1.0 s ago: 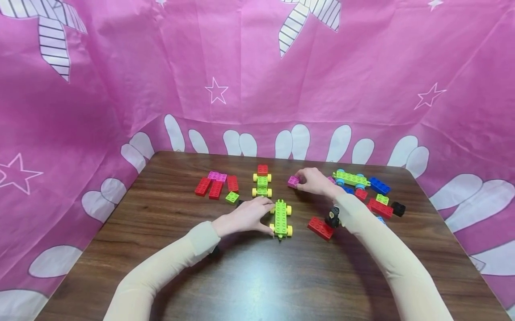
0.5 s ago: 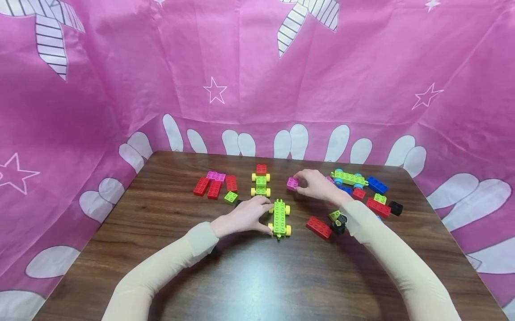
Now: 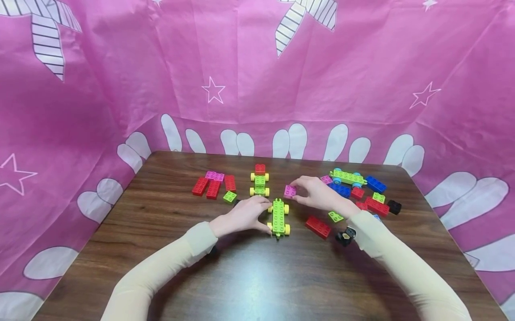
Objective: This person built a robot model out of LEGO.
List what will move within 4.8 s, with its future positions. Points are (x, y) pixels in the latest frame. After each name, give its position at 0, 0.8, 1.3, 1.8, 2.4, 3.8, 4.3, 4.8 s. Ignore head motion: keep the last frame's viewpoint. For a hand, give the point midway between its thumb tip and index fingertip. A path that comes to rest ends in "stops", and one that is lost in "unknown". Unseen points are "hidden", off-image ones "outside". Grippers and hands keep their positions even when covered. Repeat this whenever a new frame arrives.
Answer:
pink square LEGO brick: (290, 192) (287, 205) (283, 206) stops
right hand: (297, 195) (294, 209) (290, 210) (288, 210) (286, 211) stops

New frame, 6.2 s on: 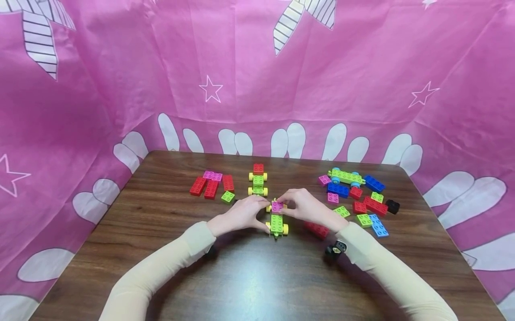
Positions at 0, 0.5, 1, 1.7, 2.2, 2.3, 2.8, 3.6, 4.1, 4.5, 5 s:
right hand: (282, 211) (284, 210) (284, 211) (287, 208) (299, 201) (301, 201) (320, 201) (341, 215) (341, 218) stops

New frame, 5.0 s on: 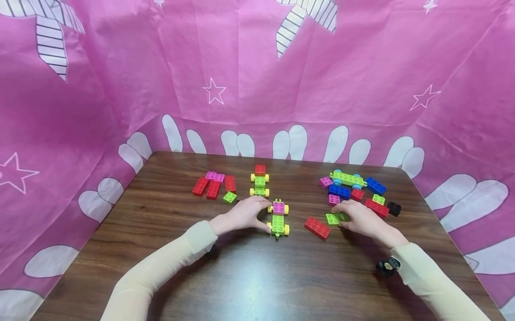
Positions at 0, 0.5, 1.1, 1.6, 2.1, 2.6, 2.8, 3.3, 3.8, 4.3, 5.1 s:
lime green rectangular LEGO plate: (337, 218) (337, 217) (329, 208) (314, 203) (300, 204) (289, 206) (286, 206) (282, 206) stops
right hand: (342, 221) (342, 221) (334, 211) (319, 208) (304, 209) (294, 211) (291, 211) (287, 211) stops

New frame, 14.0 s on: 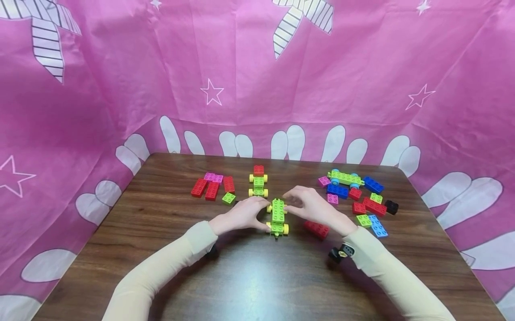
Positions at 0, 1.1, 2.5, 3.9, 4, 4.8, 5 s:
right hand: (289, 206) (338, 180) (361, 193) stops

